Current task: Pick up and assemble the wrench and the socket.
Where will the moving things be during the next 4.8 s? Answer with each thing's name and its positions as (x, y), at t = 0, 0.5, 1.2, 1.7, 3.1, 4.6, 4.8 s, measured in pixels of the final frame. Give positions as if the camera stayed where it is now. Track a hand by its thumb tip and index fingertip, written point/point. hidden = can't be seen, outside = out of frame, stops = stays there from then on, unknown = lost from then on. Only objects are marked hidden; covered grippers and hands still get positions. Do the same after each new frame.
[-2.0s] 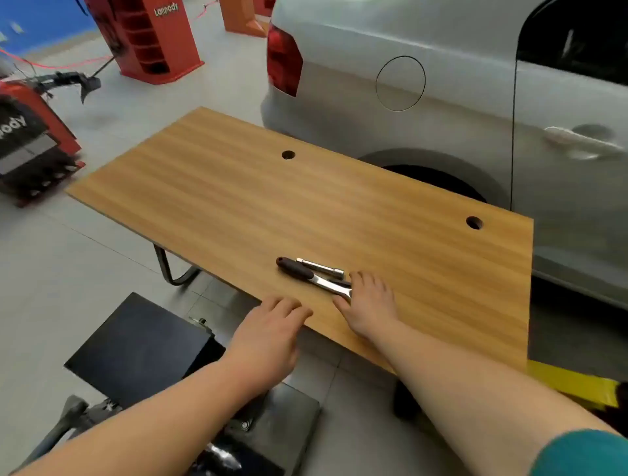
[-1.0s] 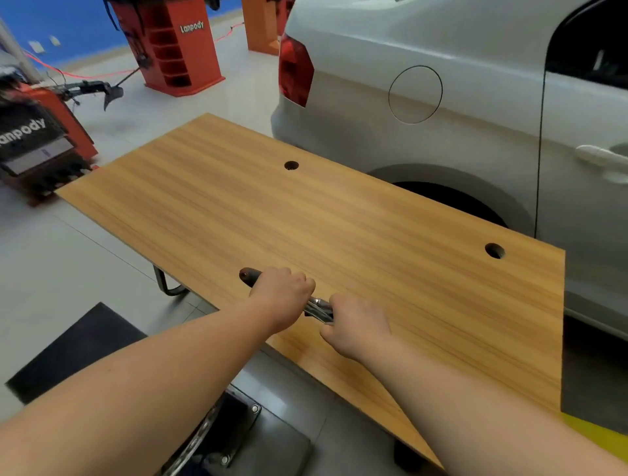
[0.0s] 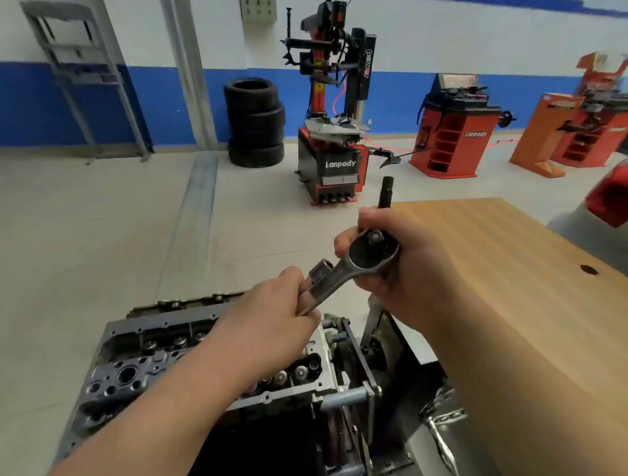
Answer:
ratchet wrench with black and red grip: (306, 302) outside outside outside outside outside outside
chrome extension bar: (311, 280) outside outside outside outside outside outside
chrome socket with black bit: (385, 201) (363, 432) outside outside hidden outside outside
left hand: (315, 303)/(301, 301) outside outside outside outside outside outside
right hand: (358, 212)/(358, 236) (321, 420)/outside outside outside outside outside outside

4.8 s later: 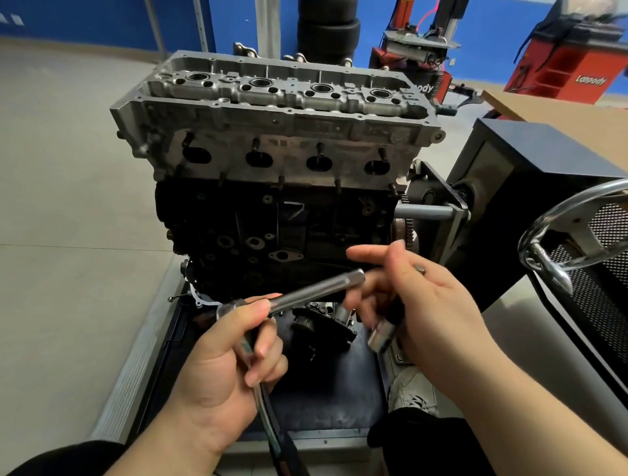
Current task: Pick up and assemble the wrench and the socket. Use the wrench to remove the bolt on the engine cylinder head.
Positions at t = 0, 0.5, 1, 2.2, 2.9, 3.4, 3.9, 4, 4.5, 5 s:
ratchet wrench with black and red grip: (268, 424) (259, 413) (250, 396) (251, 402) (223, 350) (465, 75) outside outside outside outside
chrome extension bar: (309, 293) (300, 291) (304, 300) (302, 318) (330, 225) (429, 83) outside outside outside outside
chrome socket with black bit: (392, 316) (397, 272) (406, 277) (404, 297) (425, 241) (440, 152) (459, 32) (454, 29) (456, 48) (446, 64)
left hand: (274, 312)/(275, 312) (261, 306)/(254, 318) (266, 322)/(275, 307) (275, 333)/(278, 321) (293, 223)/(286, 216) outside outside outside outside outside
right hand: (392, 238)/(348, 251) (438, 217)/(387, 254) (409, 227)/(384, 264) (397, 254)/(375, 291) (445, 198)/(387, 216) outside outside outside outside outside

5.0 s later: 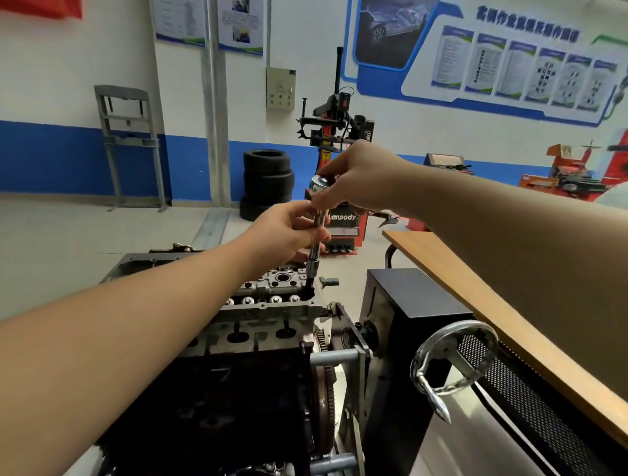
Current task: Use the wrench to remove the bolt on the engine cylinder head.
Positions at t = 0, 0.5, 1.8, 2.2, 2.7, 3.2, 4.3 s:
ratchet wrench with black and red grip: (348, 188) (356, 191) (389, 180) (391, 184) (394, 185) (407, 190) (480, 217)
chrome extension bar: (317, 234) (318, 235) (315, 233) (314, 235) (314, 235) (319, 239) (364, 260)
chrome socket with black bit: (310, 278) (310, 279) (308, 276) (307, 278) (305, 279) (310, 285) (350, 312)
left hand: (322, 234)/(328, 215) (331, 234)/(329, 216) (284, 274)/(276, 263) (278, 271)/(272, 254) (227, 254)/(212, 253) (231, 268)/(208, 253) (261, 281)/(239, 266)
right hand: (312, 198)/(314, 175) (296, 195)/(314, 199) (299, 177)/(314, 191) (304, 178)/(325, 192) (304, 179)/(323, 194) (311, 182)/(328, 195) (362, 196)/(382, 208)

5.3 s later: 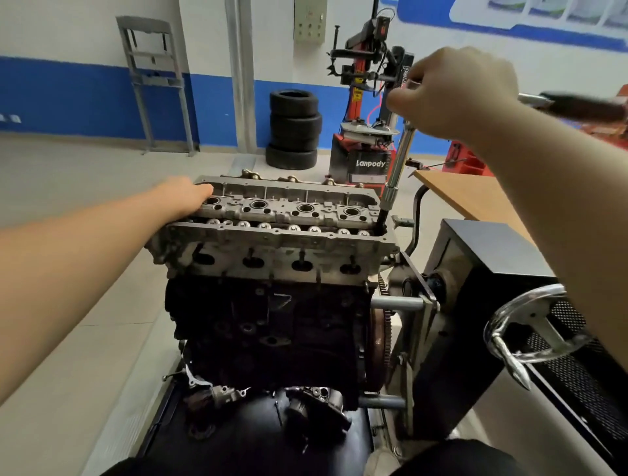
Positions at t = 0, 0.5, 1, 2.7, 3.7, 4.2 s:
ratchet wrench with black and red grip: (525, 99) (524, 95) hidden hidden (530, 97) (606, 101)
chrome extension bar: (400, 160) (405, 153) hidden hidden (409, 153) (460, 168)
chrome socket with black bit: (385, 209) (390, 200) hidden hidden (392, 201) (437, 223)
left hand: (208, 187)/(190, 195) (206, 174)/(202, 189) unknown

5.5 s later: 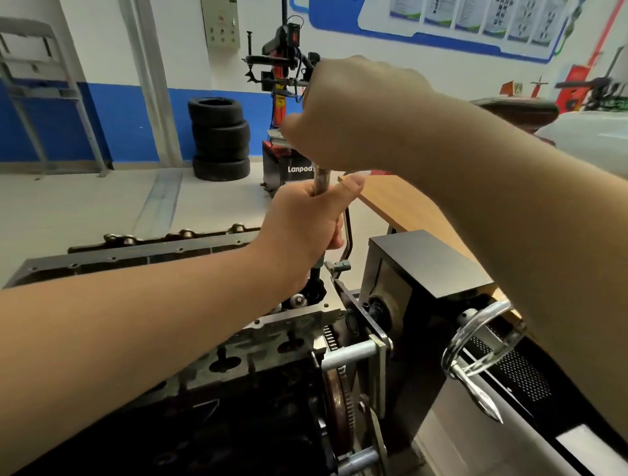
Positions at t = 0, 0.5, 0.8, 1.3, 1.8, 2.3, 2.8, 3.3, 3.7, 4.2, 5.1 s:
ratchet wrench with black and red grip: (451, 110) (350, 117) (363, 103) (347, 124) (357, 122) (361, 122) (354, 120) (344, 124) (338, 118) (471, 121) (404, 105)
chrome extension bar: (321, 201) (317, 192) (317, 192) (319, 194) (325, 197) (326, 192) (326, 189) (325, 192) (317, 189) (323, 187) (324, 195)
left hand: (354, 181)/(342, 216) (349, 177)/(321, 197) (338, 188)/(320, 194) (358, 178)/(316, 199) (367, 180)/(341, 201) (365, 163)/(345, 193) (333, 86)/(367, 141) (338, 99)/(357, 142) (324, 97)/(349, 141) (325, 91)/(350, 141) (321, 177)/(341, 224)
right hand: (301, 110)/(328, 115) (261, 86)/(277, 134) (282, 104)/(321, 141) (320, 94)/(330, 142) (352, 112)/(330, 119) (347, 104)/(334, 123) (341, 107)/(328, 118) (341, 105)/(292, 95) (356, 113)/(310, 97) (309, 105)/(353, 128) (284, 108)/(330, 132)

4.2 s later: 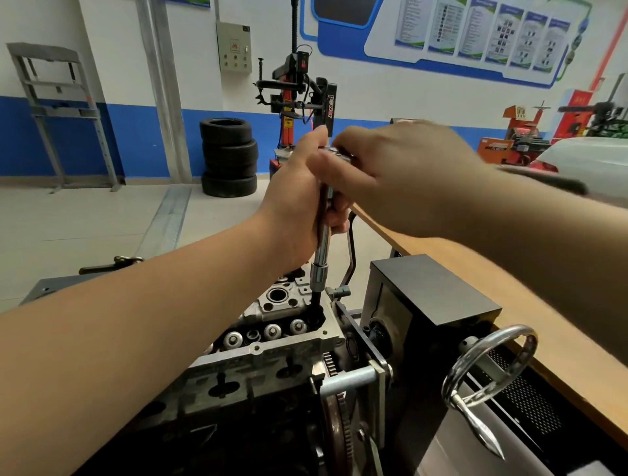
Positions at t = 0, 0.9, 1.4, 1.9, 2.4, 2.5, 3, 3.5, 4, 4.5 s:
ratchet wrench with black and red grip: (461, 167) (399, 150) (451, 162) (467, 178) (481, 187) (402, 148) (366, 148) (351, 156) (353, 156) (357, 155)
chrome extension bar: (324, 221) (325, 229) (318, 229) (316, 237) (324, 236) (322, 233) (327, 227) (328, 223) (328, 222) (323, 220)
left hand: (327, 132)/(350, 179) (322, 210)/(340, 255) (333, 236)/(333, 256) (324, 262)/(328, 248) (338, 255)/(339, 236) (336, 257)/(337, 236) (333, 257)/(337, 235) (331, 250)/(340, 226) (328, 239)/(339, 227) (333, 237)/(338, 223)
right hand: (310, 151)/(352, 167) (288, 150)/(330, 172) (268, 152)/(330, 166) (262, 153)/(318, 160) (273, 152)/(334, 165) (272, 147)/(315, 174) (289, 131)/(315, 171) (298, 134)/(322, 169) (302, 134)/(320, 169) (290, 136)/(315, 172)

